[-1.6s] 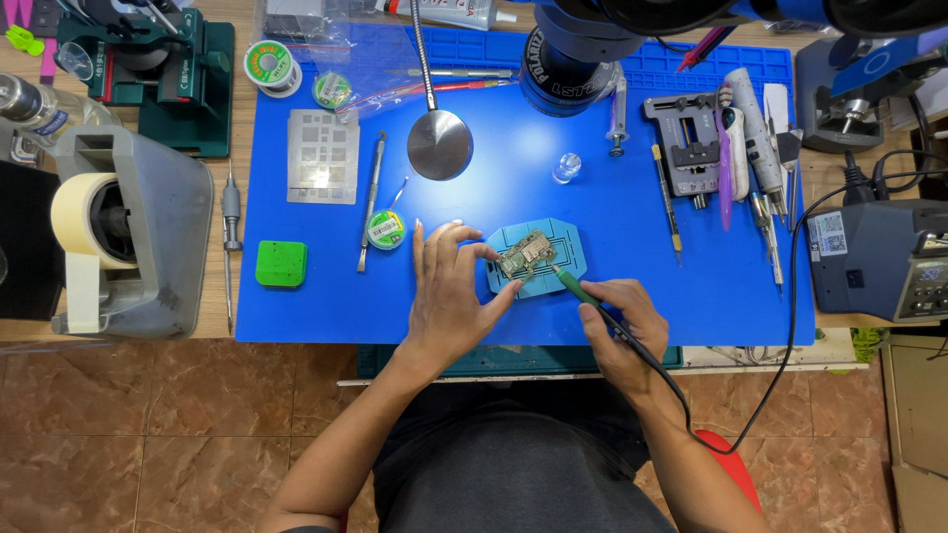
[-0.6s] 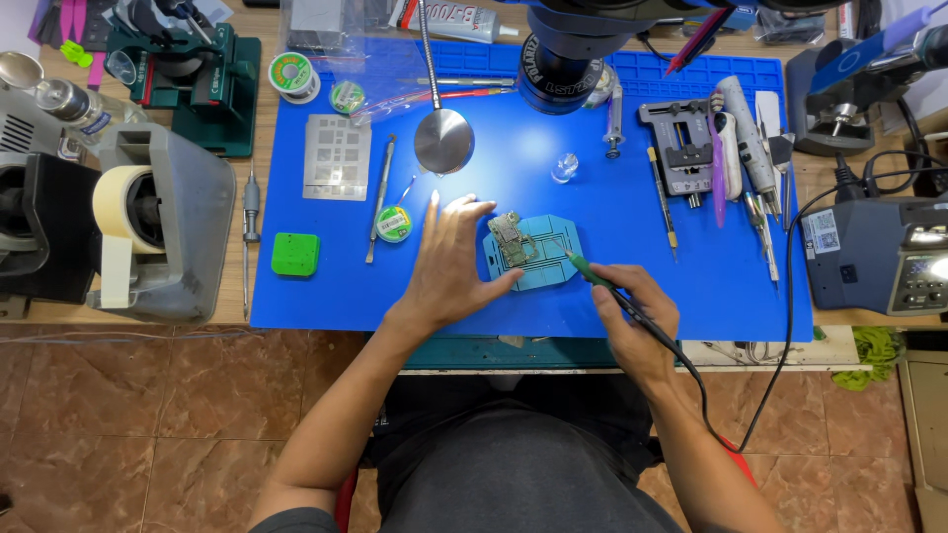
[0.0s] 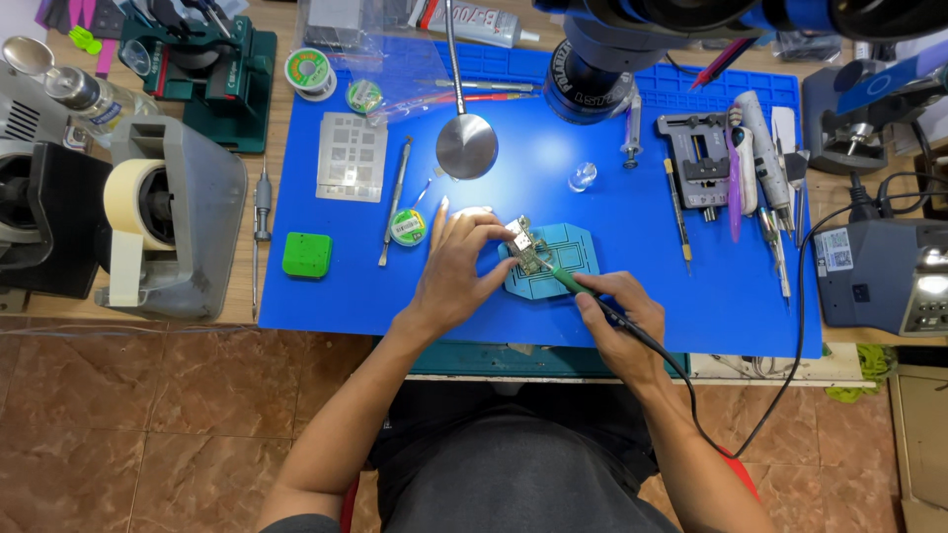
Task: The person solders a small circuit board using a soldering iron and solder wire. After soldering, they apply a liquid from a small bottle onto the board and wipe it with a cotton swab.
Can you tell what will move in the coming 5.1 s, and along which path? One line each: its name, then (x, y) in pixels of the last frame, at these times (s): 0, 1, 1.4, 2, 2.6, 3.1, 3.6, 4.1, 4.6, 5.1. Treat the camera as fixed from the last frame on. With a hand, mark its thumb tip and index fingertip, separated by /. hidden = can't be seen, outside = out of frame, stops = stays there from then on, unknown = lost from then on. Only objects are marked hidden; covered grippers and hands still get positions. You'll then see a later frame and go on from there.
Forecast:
left hand: (518, 262)/(514, 235) (507, 246)/(508, 219) stops

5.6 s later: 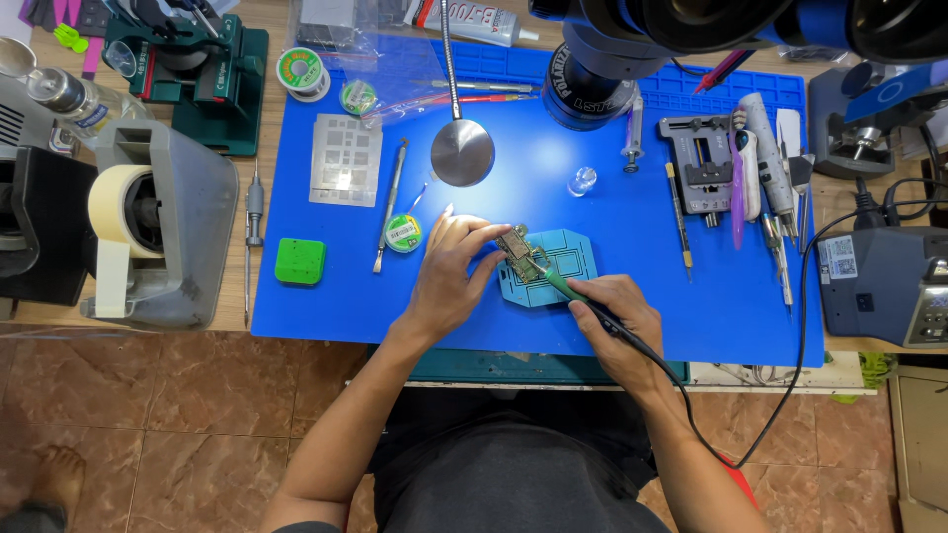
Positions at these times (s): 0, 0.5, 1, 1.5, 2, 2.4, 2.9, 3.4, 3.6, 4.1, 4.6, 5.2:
green and black soldering iron: (584, 302) (582, 303) (584, 304) (584, 304) (585, 304) (627, 311) (608, 318) (596, 323) stops
small circuit board: (520, 253) (519, 253) (520, 254) (520, 255) (520, 255) (516, 260) (532, 271) stops
left hand: (505, 251)/(511, 225) (504, 251)/(511, 224) (505, 252)/(512, 224) (505, 251)/(514, 223) (504, 252)/(514, 223) (503, 264)/(513, 226) (523, 288)/(506, 257) stops
right hand: (577, 298)/(571, 278) (575, 300)/(569, 280) (574, 299)/(570, 279) (575, 299)/(571, 279) (578, 299)/(573, 279) (618, 300)/(612, 281) (600, 310)/(595, 292) (586, 313)/(581, 293) stops

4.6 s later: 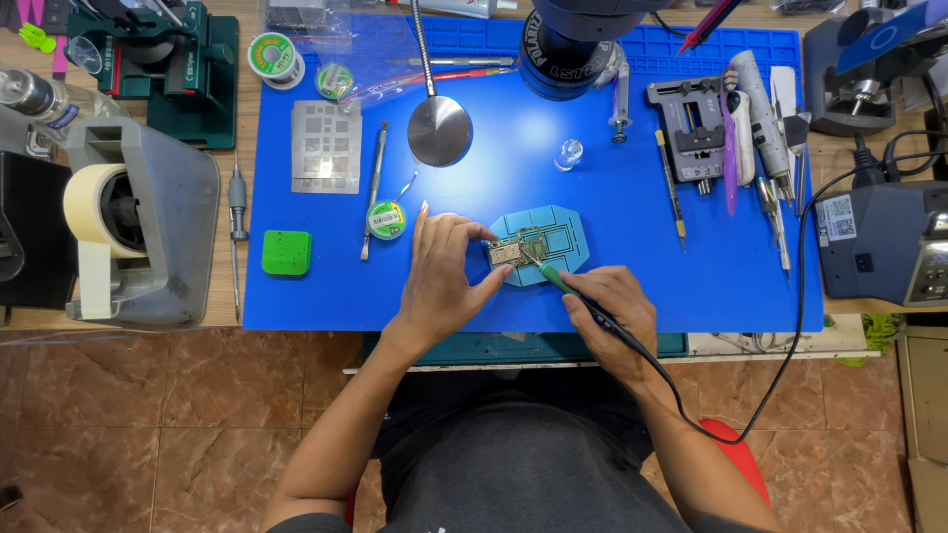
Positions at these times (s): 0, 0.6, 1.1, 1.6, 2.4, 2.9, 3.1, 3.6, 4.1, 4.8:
green and black soldering iron: (581, 301) (586, 299) (583, 301) (582, 301) (584, 300) (584, 301) (585, 300) (590, 302) (603, 302) (824, 387)
small circuit board: (517, 250) (517, 250) (517, 250) (518, 249) (518, 250) (518, 250) (519, 250) (519, 251) (518, 248) (536, 255)
right hand: (569, 291)/(562, 271) (573, 291)/(568, 270) (572, 292)/(567, 271) (570, 294)/(566, 272) (573, 293)/(567, 271) (571, 295)/(567, 274) (571, 292)/(567, 271) (576, 295)/(572, 273) (594, 294)/(588, 274) (815, 381)/(807, 355)

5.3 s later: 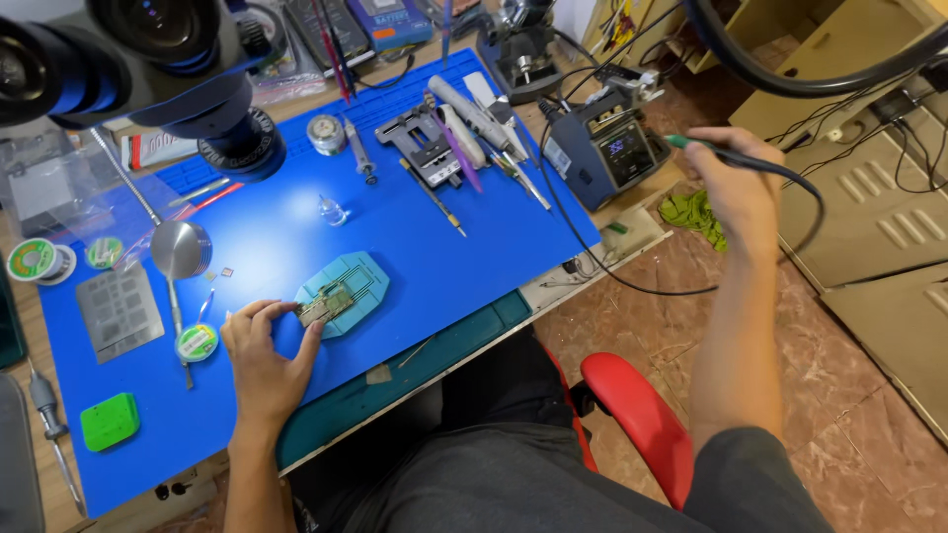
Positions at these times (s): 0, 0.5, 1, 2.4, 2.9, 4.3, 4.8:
green and black soldering iron: (711, 150) (735, 134) (741, 104) hidden hidden hidden hidden
small clear bottle: (333, 212) (333, 212) (333, 212) (333, 212) (346, 254) (353, 223) (361, 228)
left hand: (319, 323)/(297, 309) (316, 327)/(295, 307) (316, 330)/(296, 308) (196, 349)/(206, 358) (216, 346)/(209, 340) (231, 344)/(229, 332) (226, 343)/(226, 332)
right hand: (688, 146)/(685, 134) (682, 134)/(675, 129) (707, 96)/(696, 94) (315, 239)/(309, 197) (337, 267)/(311, 244) (345, 242)/(347, 215) (382, 266)/(390, 272)

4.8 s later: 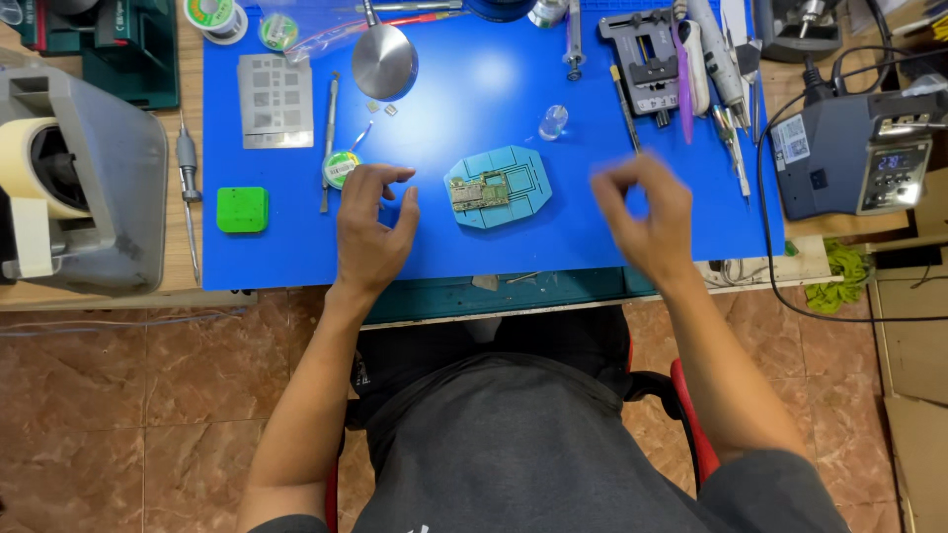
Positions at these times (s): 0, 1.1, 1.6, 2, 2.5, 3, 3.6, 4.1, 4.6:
cotton swab: hidden (640, 200) (606, 180) (538, 178) (492, 177) (498, 194) (496, 198) (496, 192) (498, 203)
left hand: (406, 184)/(413, 173) (406, 179)/(416, 172) (408, 178)/(403, 177) (407, 191)/(404, 178) (460, 208)/(454, 179) stops
right hand: (590, 175)/(595, 185) (643, 211)/(641, 200) (617, 185)/(611, 179) (551, 185)/(547, 177) (511, 182)/(502, 178) (515, 197)/(509, 194) (510, 198)/(504, 196) (511, 194)/(506, 194) (516, 200)/(510, 200)

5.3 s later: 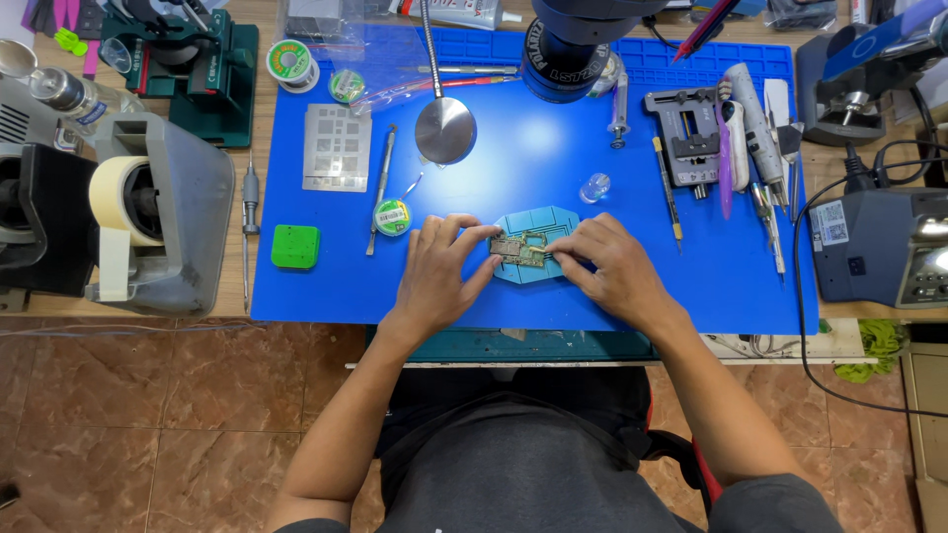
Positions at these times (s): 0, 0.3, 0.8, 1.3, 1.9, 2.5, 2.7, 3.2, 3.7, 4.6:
small clear bottle: (594, 188) (594, 188) (595, 185) (499, 243) (504, 245) (494, 257) stops
cotton swab: (541, 249) (554, 239) (641, 234) (572, 247) (555, 249) (535, 249) (533, 249) (528, 254) (535, 248) (529, 258)
left hand: (497, 259)/(498, 233) (496, 256)/(497, 229) (606, 207)/(593, 173) (484, 243)/(502, 216) (474, 237)/(509, 234) (502, 263)/(495, 236) stops
right hand: (557, 254)/(551, 253) (576, 244)/(564, 240) (653, 245)/(641, 237) (593, 257)/(584, 246) (576, 255)/(567, 247) (558, 259)/(546, 254) (559, 258)/(546, 252) (558, 261)/(540, 258) (560, 258)/(547, 254) (554, 266)/(542, 262)

